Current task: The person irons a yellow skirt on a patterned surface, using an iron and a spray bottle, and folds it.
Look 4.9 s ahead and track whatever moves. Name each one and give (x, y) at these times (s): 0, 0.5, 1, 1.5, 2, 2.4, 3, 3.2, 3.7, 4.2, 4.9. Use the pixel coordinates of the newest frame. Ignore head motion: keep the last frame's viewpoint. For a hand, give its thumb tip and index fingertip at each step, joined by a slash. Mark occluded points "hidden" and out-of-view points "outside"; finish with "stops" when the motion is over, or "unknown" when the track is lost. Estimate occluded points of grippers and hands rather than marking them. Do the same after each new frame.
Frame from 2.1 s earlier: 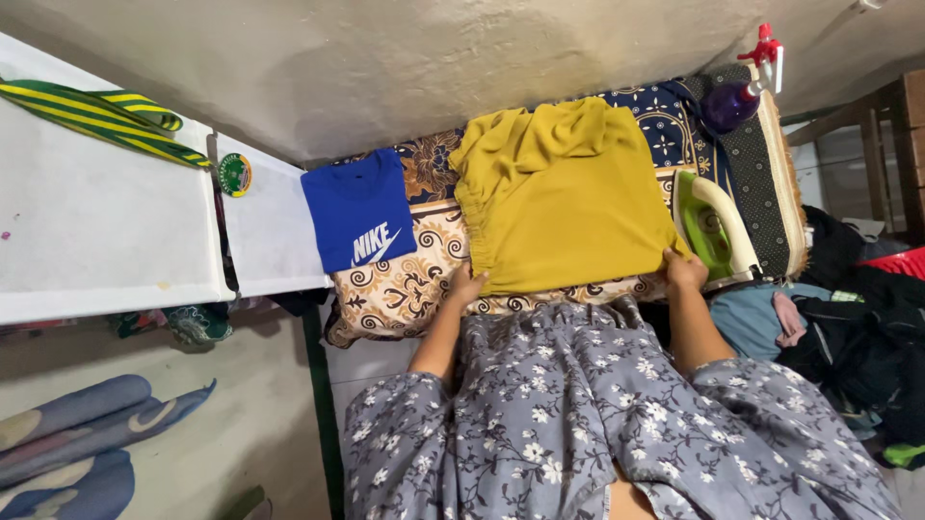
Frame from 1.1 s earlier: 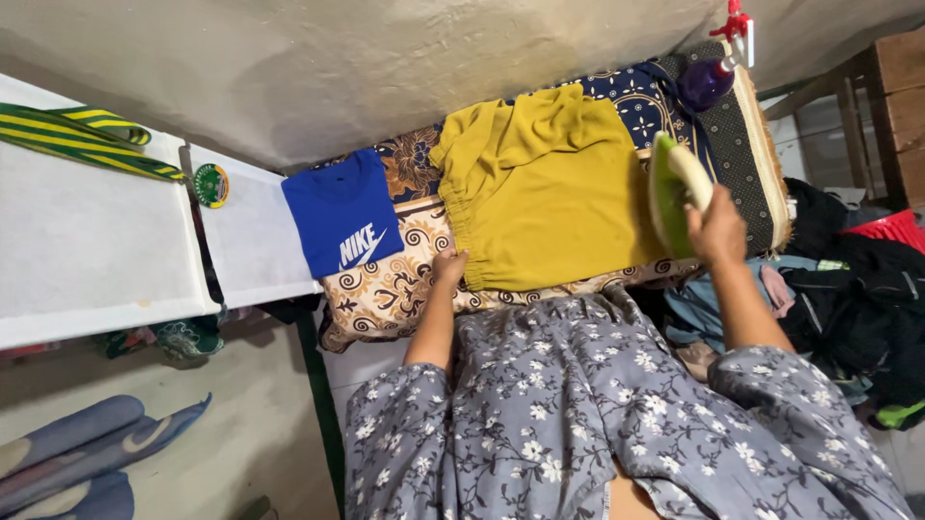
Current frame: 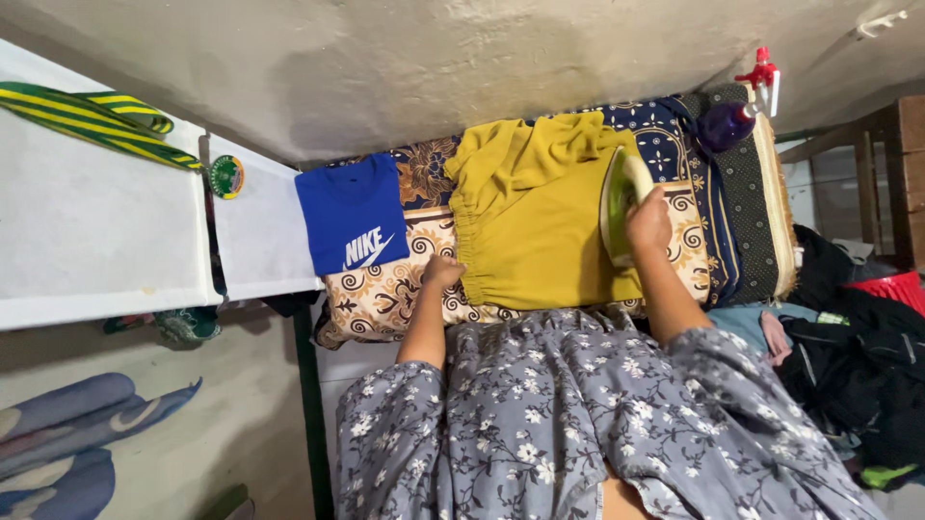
yellow skirt: (543, 214) (550, 215) (550, 204) (559, 208) (558, 199) (561, 203) (570, 204) (572, 202) (579, 196) (567, 201) (547, 205)
green and cream iron: (624, 205) (596, 220) (573, 231) (573, 241) (558, 228) (550, 220) (526, 251) (521, 246) (521, 238) (635, 242) (669, 254)
left hand: (471, 264)/(461, 269) (471, 265)/(461, 267) (474, 237)/(462, 248) (491, 208)/(460, 204) (476, 193)/(445, 198) (495, 257)/(494, 256) (505, 272)/(501, 266) (507, 272)/(500, 271) (508, 273)/(500, 271) (494, 270)/(490, 272) (473, 269)/(467, 274)
right hand: (634, 205)/(654, 198) (602, 221)/(619, 212) (580, 238)/(595, 227) (584, 248)/(598, 237) (568, 232)/(582, 222) (558, 230)/(571, 217) (534, 254)/(545, 241) (530, 251)/(541, 238) (533, 246)/(543, 239) (646, 249)/(662, 244) (683, 268)/(698, 250)

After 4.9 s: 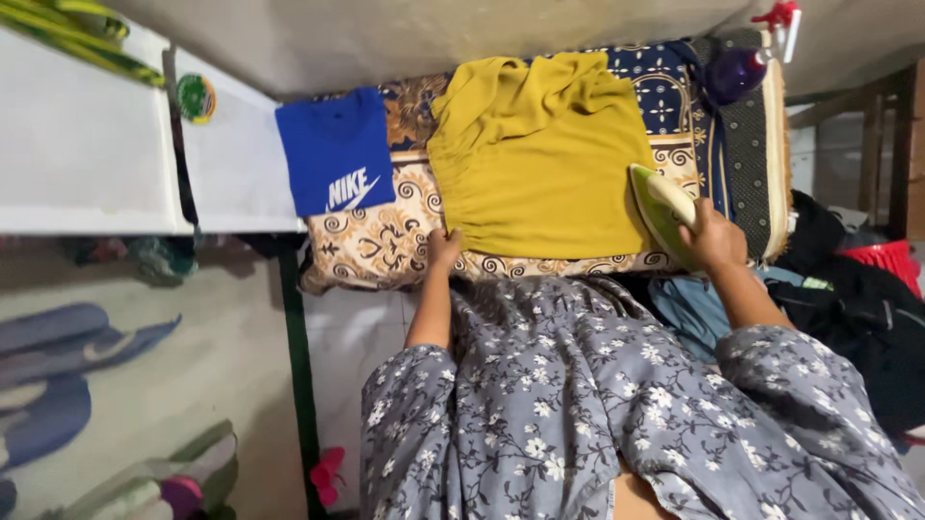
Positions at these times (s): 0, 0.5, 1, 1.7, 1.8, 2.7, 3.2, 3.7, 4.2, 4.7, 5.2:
green and cream iron: (665, 214) (544, 248) (573, 239) (563, 243) (549, 244) (582, 228) (533, 233) (644, 184) (643, 179) (638, 184) (623, 188)
right hand: (679, 228)/(696, 210) (564, 253)/(560, 236) (592, 243)/(589, 228) (585, 246)/(582, 233) (570, 244)/(567, 232) (596, 233)/(599, 217) (552, 230)/(549, 217) (652, 189)/(675, 180) (652, 172)/(678, 171) (648, 179)/(675, 176) (630, 188)/(654, 183)

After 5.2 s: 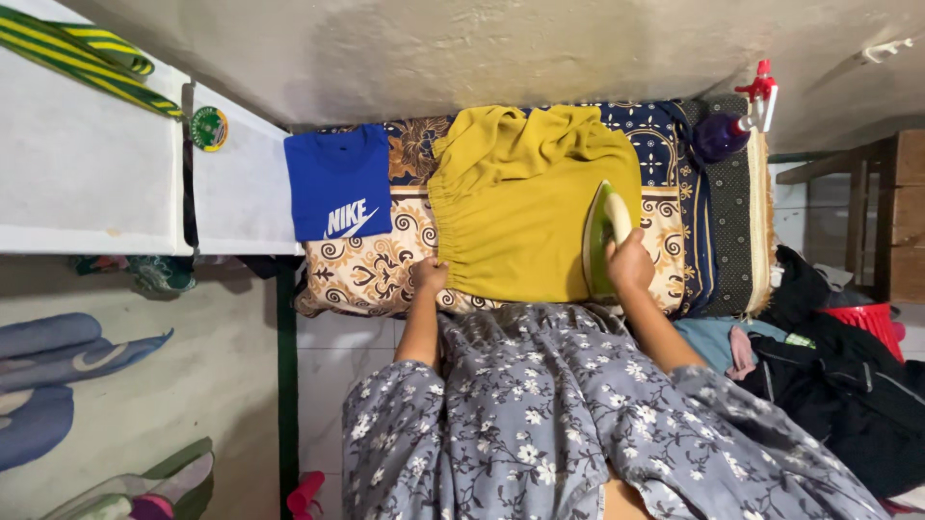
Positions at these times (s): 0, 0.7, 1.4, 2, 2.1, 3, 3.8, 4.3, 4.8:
yellow skirt: (532, 205) (534, 205) (537, 202) (539, 198) (541, 199) (528, 215) (534, 235) (583, 229) (532, 229)
green and cream iron: (607, 238) (576, 212) (542, 215) (511, 241) (504, 248) (675, 255) (680, 266) stops
left hand: (451, 258)/(441, 260) (450, 261)/(443, 260) (452, 261)/(447, 261) (459, 265)/(449, 262) (461, 267)/(448, 263) (443, 295)/(437, 277) (422, 276)/(433, 257) (383, 215)/(390, 209) (448, 190)/(420, 178)
right hand: (613, 239)/(636, 237) (579, 212)/(598, 206) (546, 218)/(564, 206) (521, 241)/(534, 229) (516, 249)/(528, 238) (669, 251)/(716, 236) (731, 232)/(724, 215) (787, 156)/(786, 157) (624, 189)/(648, 173)

